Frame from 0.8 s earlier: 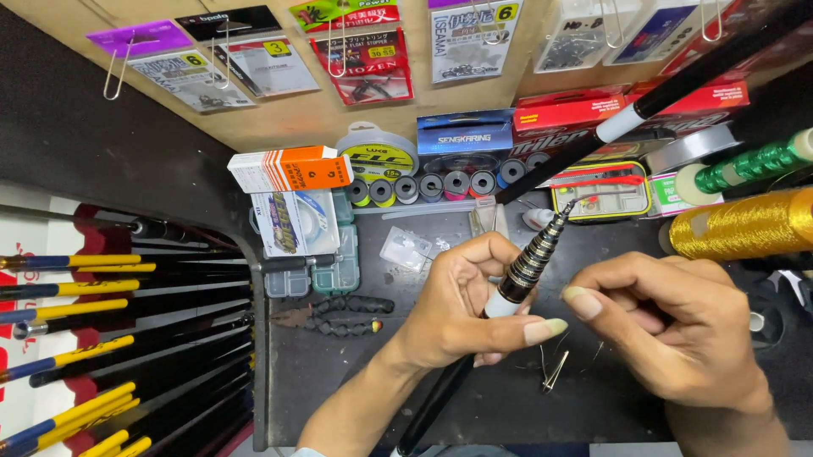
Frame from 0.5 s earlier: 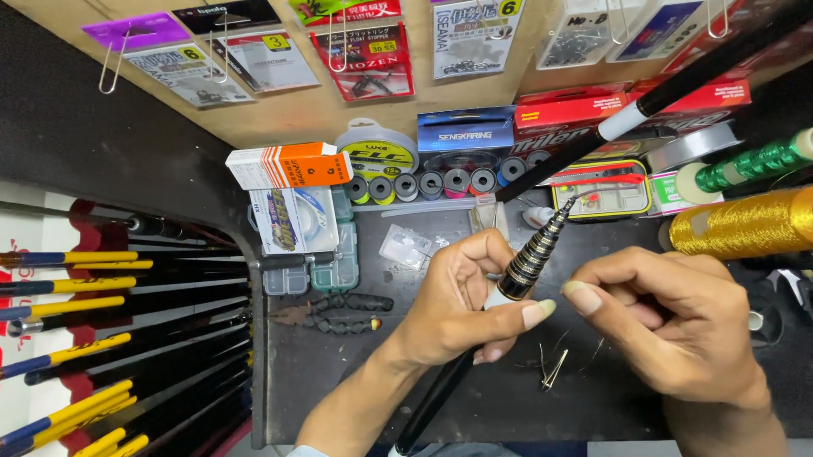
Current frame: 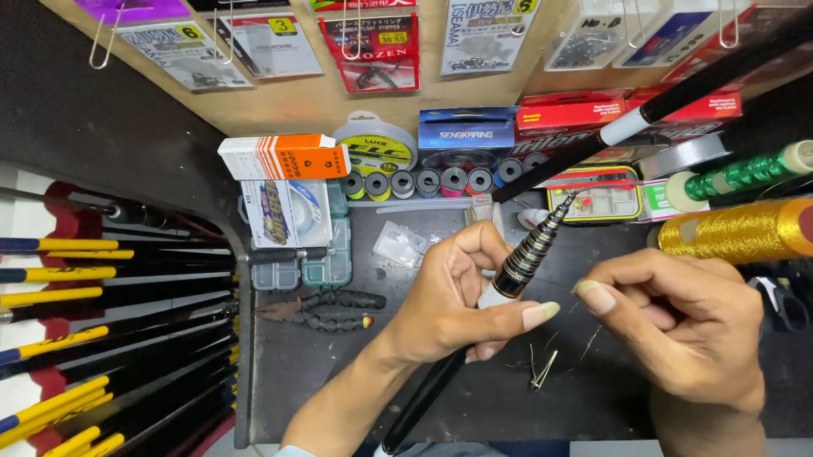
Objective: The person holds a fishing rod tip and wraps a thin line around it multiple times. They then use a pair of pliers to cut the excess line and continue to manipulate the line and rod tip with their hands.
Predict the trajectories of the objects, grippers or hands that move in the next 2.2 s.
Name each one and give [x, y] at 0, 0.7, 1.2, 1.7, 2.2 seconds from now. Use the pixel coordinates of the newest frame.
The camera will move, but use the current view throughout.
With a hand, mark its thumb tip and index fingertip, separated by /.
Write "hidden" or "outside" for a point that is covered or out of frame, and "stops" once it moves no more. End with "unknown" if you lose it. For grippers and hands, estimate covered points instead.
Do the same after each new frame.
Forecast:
thin gold thread: [575, 289] [577, 289] [580, 291] [592, 312] [585, 292]
left hand: [540, 315]/[501, 273] [530, 310]/[501, 294] [535, 305]/[533, 298] [537, 307]/[507, 269] [535, 306]/[524, 289]
right hand: [586, 285]/[590, 300] [586, 285]/[592, 296] [591, 291]/[596, 302] [600, 311]/[603, 315] [594, 292]/[601, 304]

